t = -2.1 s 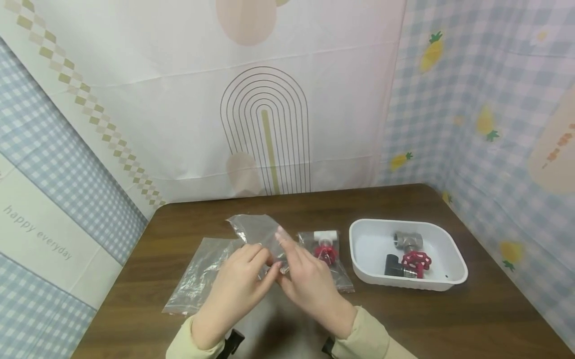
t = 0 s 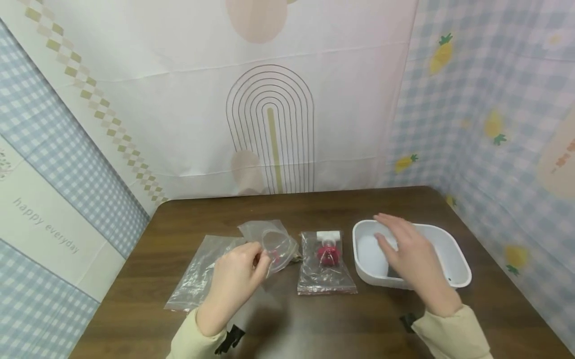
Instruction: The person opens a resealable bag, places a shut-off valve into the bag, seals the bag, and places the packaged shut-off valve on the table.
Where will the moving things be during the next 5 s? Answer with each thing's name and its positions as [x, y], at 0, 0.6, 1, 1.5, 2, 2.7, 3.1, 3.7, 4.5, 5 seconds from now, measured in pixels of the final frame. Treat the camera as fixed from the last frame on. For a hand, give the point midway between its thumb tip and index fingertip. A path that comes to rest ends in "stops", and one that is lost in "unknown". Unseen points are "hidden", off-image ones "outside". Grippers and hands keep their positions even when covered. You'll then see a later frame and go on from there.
black shut-off valve with red handwheel: [404, 269] [404, 269] [404, 269] [404, 269] [400, 268] [396, 267] [392, 262] [386, 258] [387, 248] [392, 244]
left hand: [261, 260] [263, 256] [262, 254] [262, 248] stops
right hand: [377, 225] [412, 234] [404, 249] [404, 263] [403, 273] [404, 271] [397, 270] [390, 267] [386, 255] [391, 245]

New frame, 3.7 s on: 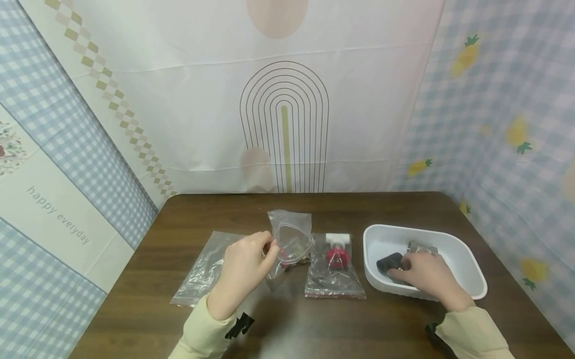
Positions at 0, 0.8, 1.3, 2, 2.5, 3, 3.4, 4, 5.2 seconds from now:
clear resealable plastic bag: [290, 241] [290, 241] [290, 241] [287, 240] [287, 240] [288, 240] [288, 240] [285, 237] [272, 249]
black shut-off valve with red handwheel: [397, 264] [399, 254] [404, 250] [416, 237] [399, 238] [354, 243] [320, 250] [306, 252] [304, 248]
left hand: [272, 249] [271, 248] [271, 249] [269, 246] [269, 246] [271, 247] [271, 248] [275, 249] [296, 262]
right hand: [400, 274] [397, 262] [403, 251] [414, 236] [397, 238] [353, 242] [320, 254] [305, 257] [308, 248]

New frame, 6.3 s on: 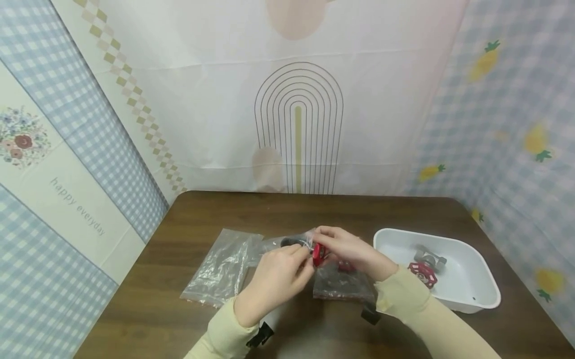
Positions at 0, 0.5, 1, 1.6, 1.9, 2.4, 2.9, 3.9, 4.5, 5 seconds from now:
clear resealable plastic bag: [282, 249] [298, 250] [301, 252] [303, 252] [304, 251] [305, 252] [304, 260] [301, 261] [306, 260] [308, 257]
black shut-off valve with red handwheel: [306, 249] [310, 249] [305, 249] [306, 252] [307, 251] [306, 254] [307, 266] [303, 272] [312, 271] [322, 270]
left hand: [308, 262] [304, 256] [294, 253] [297, 255] [298, 256] [299, 256] [294, 252] [277, 244] [269, 243] [277, 239]
right hand: [310, 241] [311, 241] [310, 246] [308, 250] [309, 248] [308, 249] [313, 250] [320, 254] stops

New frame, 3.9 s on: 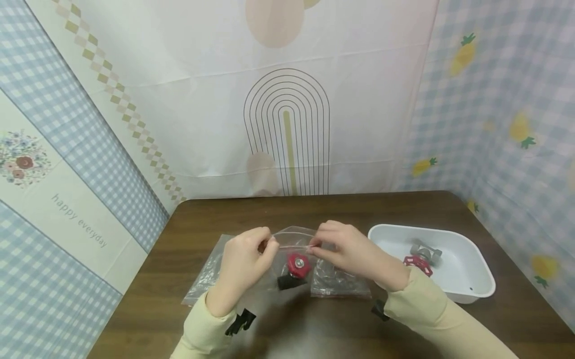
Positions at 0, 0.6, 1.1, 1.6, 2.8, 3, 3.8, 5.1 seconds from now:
clear resealable plastic bag: [293, 261] [297, 260] [300, 257] [303, 256] [305, 257] [305, 258] [302, 259] [296, 264]
black shut-off valve with red handwheel: [296, 271] [304, 270] [313, 269] [316, 269] [315, 266] [314, 267] [306, 269] [297, 272]
left hand: [268, 246] [261, 245] [269, 241] [285, 239] [281, 238] [281, 238] [287, 239] [293, 241]
right hand: [311, 253] [311, 253] [312, 249] [317, 250] [326, 247] [326, 247] [327, 248] [302, 247]

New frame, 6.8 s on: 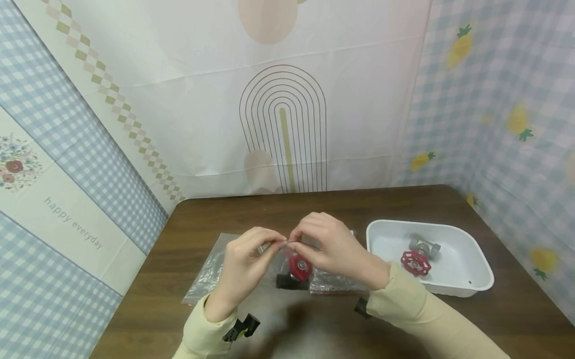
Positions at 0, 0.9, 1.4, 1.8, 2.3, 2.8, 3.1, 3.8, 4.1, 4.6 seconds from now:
left hand: [287, 242] [284, 241] [284, 240] [282, 240] [279, 240] [278, 239] [276, 238] stops
right hand: [293, 244] [300, 245] [303, 245] [307, 245] [311, 244] [315, 244] [317, 243] [321, 243] stops

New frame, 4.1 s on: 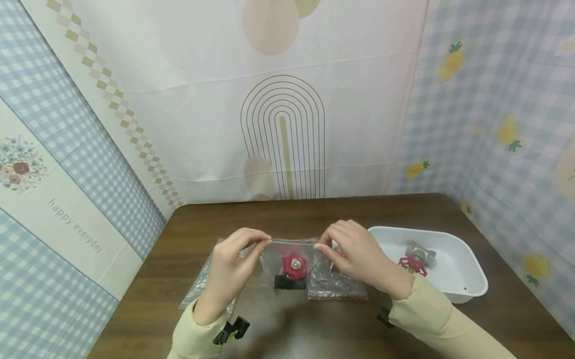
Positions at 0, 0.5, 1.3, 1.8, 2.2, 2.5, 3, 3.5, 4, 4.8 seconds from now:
clear resealable plastic bag: [291, 263] [292, 263] [288, 270] [288, 275] [306, 292] [322, 296] [327, 312] [318, 310] [286, 282] [295, 275]
black shut-off valve with red handwheel: [293, 272] [293, 272] [288, 277] [288, 283] [302, 304] [304, 308] [304, 303] [308, 308] [283, 283] [282, 275]
left hand: [272, 241] [273, 240] [271, 251] [279, 264] [308, 288] [330, 306] [337, 317] [321, 311] [294, 282] [305, 274]
right hand: [321, 248] [321, 250] [316, 257] [316, 258] [326, 269] [339, 278] [349, 289] [334, 304] stops

